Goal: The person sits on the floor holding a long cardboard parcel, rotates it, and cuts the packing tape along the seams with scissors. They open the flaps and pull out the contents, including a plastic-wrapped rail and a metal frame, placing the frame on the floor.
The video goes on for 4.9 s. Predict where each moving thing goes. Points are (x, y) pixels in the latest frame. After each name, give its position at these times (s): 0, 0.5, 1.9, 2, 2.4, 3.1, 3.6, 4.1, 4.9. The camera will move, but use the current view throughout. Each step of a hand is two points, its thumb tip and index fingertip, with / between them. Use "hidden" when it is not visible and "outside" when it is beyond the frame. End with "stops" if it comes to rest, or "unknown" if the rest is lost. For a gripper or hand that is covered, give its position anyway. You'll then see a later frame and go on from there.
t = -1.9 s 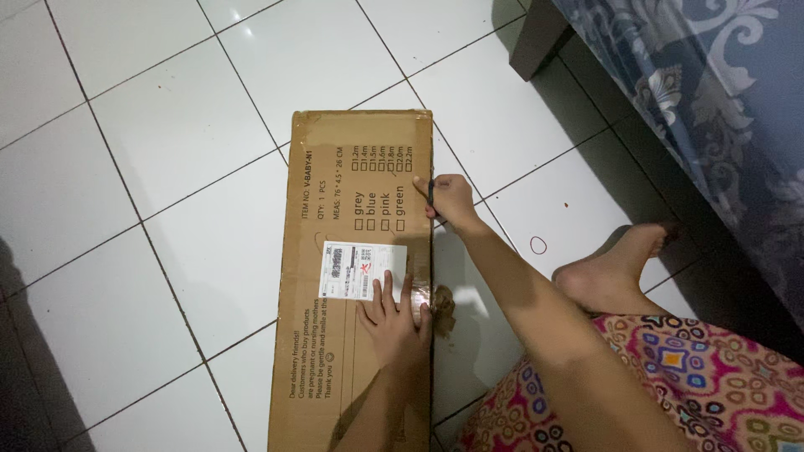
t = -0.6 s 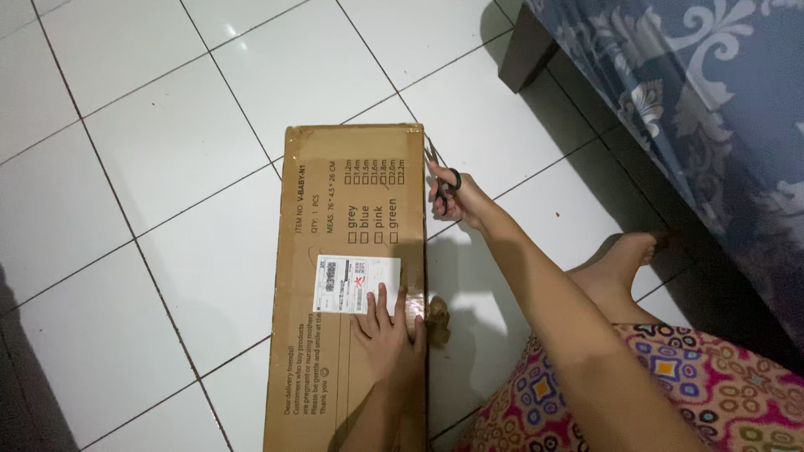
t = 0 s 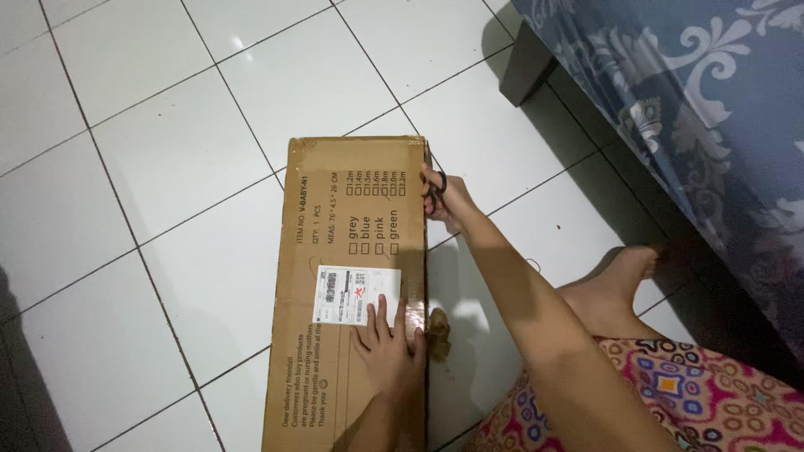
long cardboard box: (349, 316) (351, 315) (273, 377) (273, 386) (275, 394) (285, 388) (289, 393) (288, 389) (282, 388)
black-handled scissors: (433, 178) (437, 158) (475, 247) (458, 252) (501, 254) (484, 255) (479, 253) (479, 253) (464, 262)
left hand: (418, 330)/(400, 299) (418, 333)/(400, 300) (334, 434)/(321, 387) (324, 416)/(309, 386) (456, 320)/(452, 284) (445, 322)/(451, 295) (454, 310)/(455, 306) (438, 329)/(438, 293) (453, 307)/(447, 273)
right hand: (422, 162)/(425, 190) (421, 155)/(438, 171) (457, 259)/(467, 242) (444, 267)/(449, 251) (479, 251)/(479, 253) (468, 255)/(467, 259) (461, 260)/(462, 262) (464, 256)/(463, 260) (446, 282)/(459, 271)

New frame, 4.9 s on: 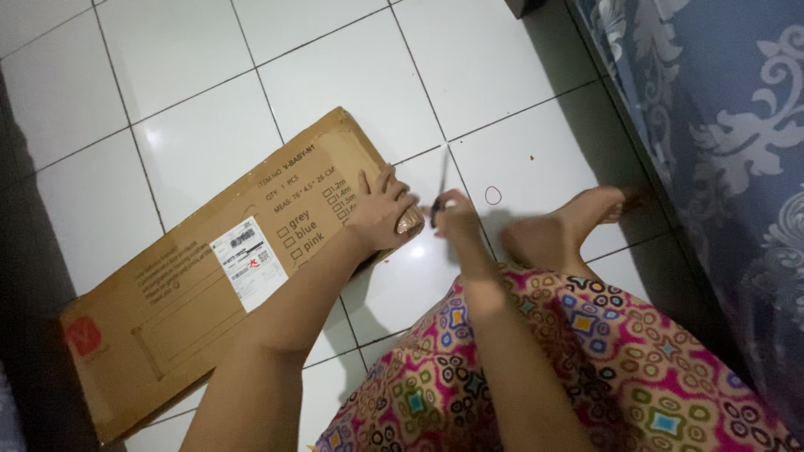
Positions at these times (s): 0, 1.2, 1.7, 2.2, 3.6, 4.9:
long cardboard box: (239, 274) (231, 241) (213, 279) (219, 276) (228, 282) (227, 277)
black-handled scissors: (441, 191) (438, 225) (477, 220) (434, 232) (435, 255) (427, 234)
left hand: (417, 231)/(417, 197) (411, 214)/(410, 197) (412, 203)/(406, 201) (396, 199)/(393, 197) (402, 229)/(382, 200) (388, 215)/(353, 178)
right hand: (418, 208)/(435, 200) (395, 247)/(429, 217) (429, 224)/(451, 210) (407, 239)/(419, 233) (435, 276)/(451, 270) (421, 251)/(432, 248)

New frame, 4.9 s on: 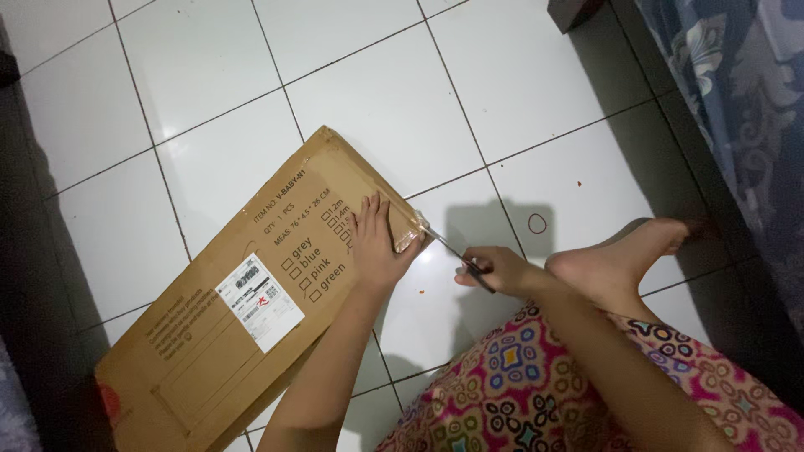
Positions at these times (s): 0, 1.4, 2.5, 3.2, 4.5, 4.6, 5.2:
long cardboard box: (254, 308) (259, 300) (260, 299) (261, 301) (257, 310) (258, 311) (271, 296)
black-handled scissors: (461, 260) (449, 246) (446, 232) (450, 235) (498, 240) (491, 229) (492, 220)
left hand: (418, 238)/(382, 200) (421, 238)/(387, 205) (415, 234)/(382, 204) (421, 246)/(385, 213) (425, 242)/(403, 209) (418, 251)/(398, 222) (246, 398)/(204, 381)
right hand: (455, 279)/(466, 274) (439, 262)/(457, 275) (439, 248)/(453, 266) (444, 253)/(450, 273) (496, 267)/(522, 251) (498, 253)/(515, 244) (350, 319)/(357, 318)

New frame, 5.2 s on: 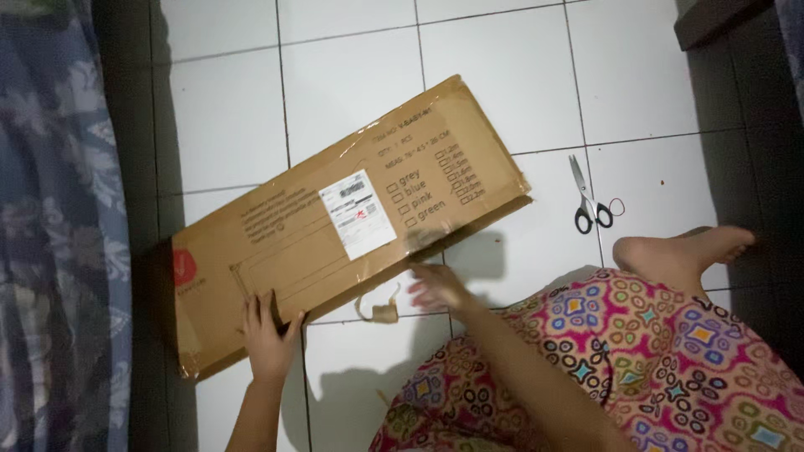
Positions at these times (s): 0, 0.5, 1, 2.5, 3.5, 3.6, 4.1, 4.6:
long cardboard box: (345, 226) (365, 229) (416, 237) (360, 118) (376, 162) (376, 162) (376, 160) (384, 122)
left hand: (305, 309)/(268, 285) (326, 323)/(298, 269) (363, 310)/(354, 268) (281, 141)/(267, 103) (315, 172)/(309, 178) (312, 170)/(302, 182) (312, 175)/(299, 184) (338, 153)/(326, 153)
right hand: (412, 266)/(411, 269) (418, 258)/(412, 261) (500, 244)/(491, 260) (413, 227)/(409, 225) (395, 311)/(413, 256) (391, 316)/(412, 257) (381, 325)/(397, 261) (474, 268)/(476, 212)

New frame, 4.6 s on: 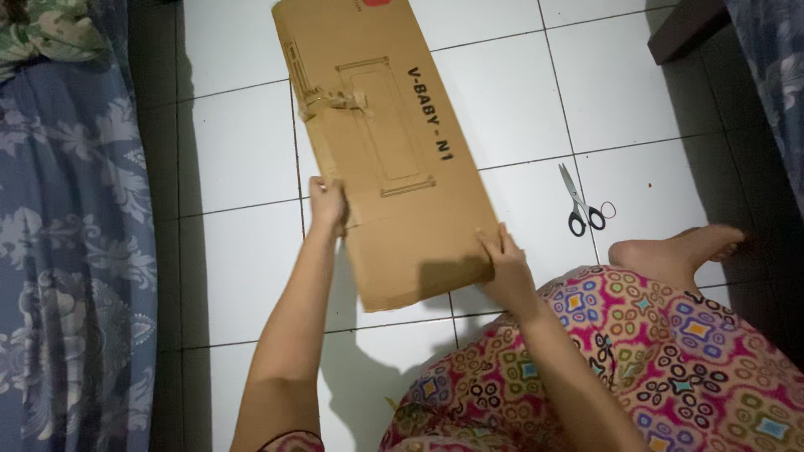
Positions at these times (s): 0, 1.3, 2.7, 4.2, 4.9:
long cardboard box: (383, 141) (433, 120) (443, 100) (359, 175) (341, 179)
left hand: (342, 171)/(330, 172) (471, 233)/(453, 223) (444, 175)/(449, 169) (299, 287)/(320, 272) (291, 298)/(311, 283)
right hand: (473, 275)/(472, 221) (468, 232)/(444, 211) (499, 233)/(499, 199) (443, 276)/(448, 287) (406, 335)/(409, 297)

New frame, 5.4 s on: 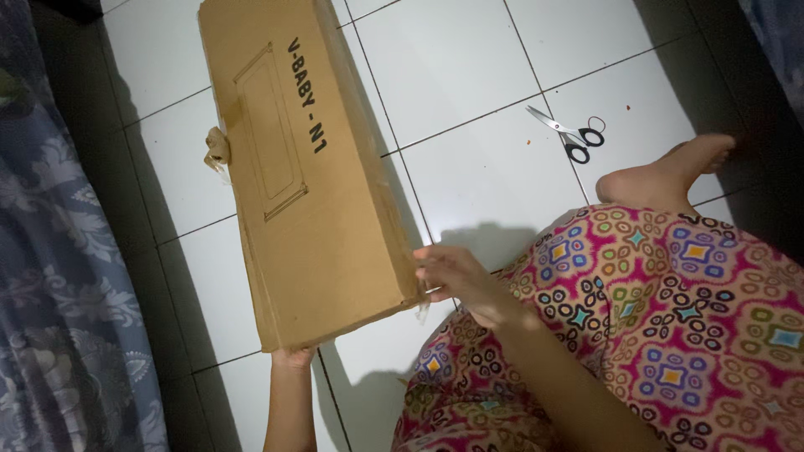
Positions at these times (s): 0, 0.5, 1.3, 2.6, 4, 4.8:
long cardboard box: (305, 157) (321, 149) (382, 112) (383, 68) (425, 32) (414, 39)
left hand: (276, 290)/(294, 274) (289, 281)/(302, 269) (432, 226)/(424, 209) (474, 175)/(430, 163) (440, 124)/(435, 108) (446, 142)/(436, 122)
right hand: (422, 271)/(416, 257) (452, 234)/(439, 242) (360, 259)/(330, 199) (458, 101)/(468, 95) (545, 18)/(565, 6) (548, 25)/(572, 19)

